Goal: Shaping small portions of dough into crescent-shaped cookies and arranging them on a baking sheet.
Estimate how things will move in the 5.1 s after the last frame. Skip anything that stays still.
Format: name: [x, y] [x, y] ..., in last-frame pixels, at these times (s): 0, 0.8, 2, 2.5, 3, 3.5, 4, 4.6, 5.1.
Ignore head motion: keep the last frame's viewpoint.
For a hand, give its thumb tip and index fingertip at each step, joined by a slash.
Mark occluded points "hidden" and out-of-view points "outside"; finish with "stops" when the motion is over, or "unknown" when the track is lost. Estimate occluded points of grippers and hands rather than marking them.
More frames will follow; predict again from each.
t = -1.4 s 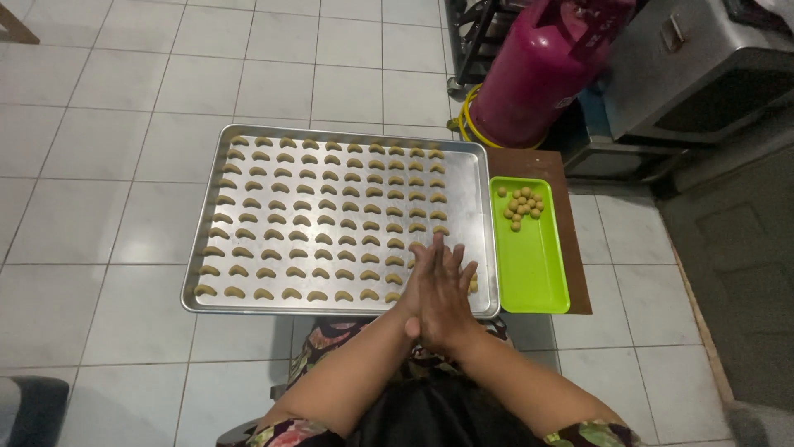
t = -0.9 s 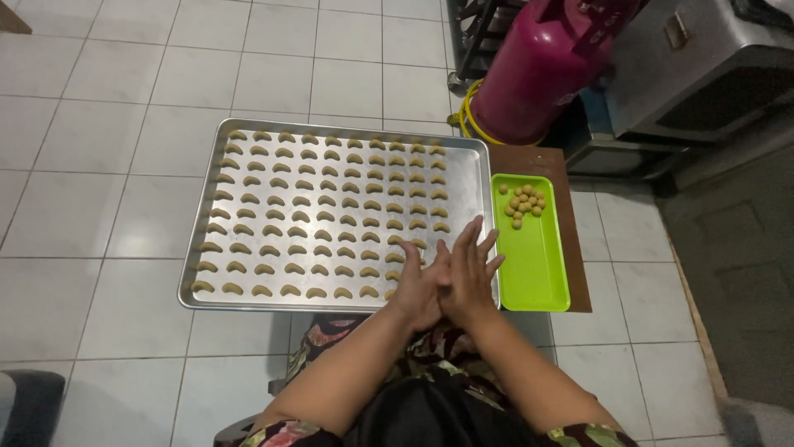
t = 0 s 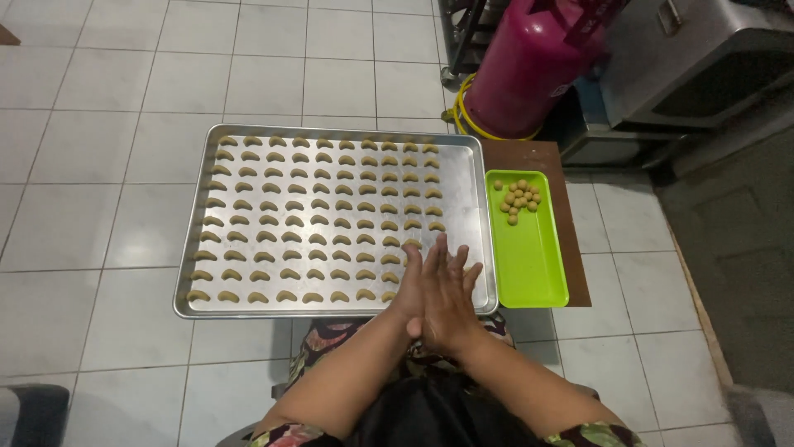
small crescent-shaped dough piece: hidden hidden hidden [432, 285] [433, 283] [441, 277] [446, 260] [435, 245] [436, 245]
left hand: [396, 236]/[467, 236] [390, 242]/[458, 234] [390, 246]/[456, 249] [381, 240]/[447, 239] [391, 250]/[428, 249] [420, 247]/[438, 235] [389, 231]/[399, 226] [410, 234]/[409, 237] [418, 242]/[424, 252]
right hand: [405, 336]/[433, 248] [415, 328]/[439, 245] [430, 276]/[467, 218] [455, 273]/[465, 217] [433, 289]/[433, 274] [439, 279]/[439, 271] [447, 265]/[449, 255] [437, 252]/[440, 242] [450, 238]/[446, 231]

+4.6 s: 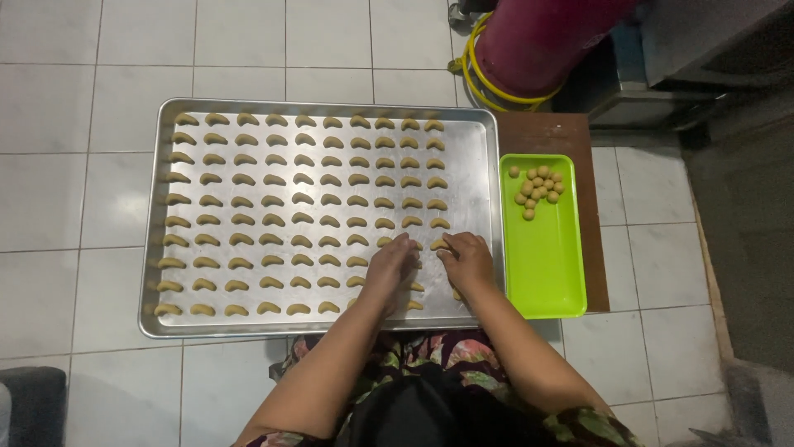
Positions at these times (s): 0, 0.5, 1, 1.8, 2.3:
left hand: [409, 238]/[409, 235] [420, 244]/[426, 251] [409, 238]/[413, 241] [400, 236]/[404, 235] [410, 245]/[414, 242]
right hand: [441, 250]/[444, 237] [456, 234]/[452, 225] [453, 229]/[447, 219] [444, 210]/[452, 197] [457, 292]/[459, 289]

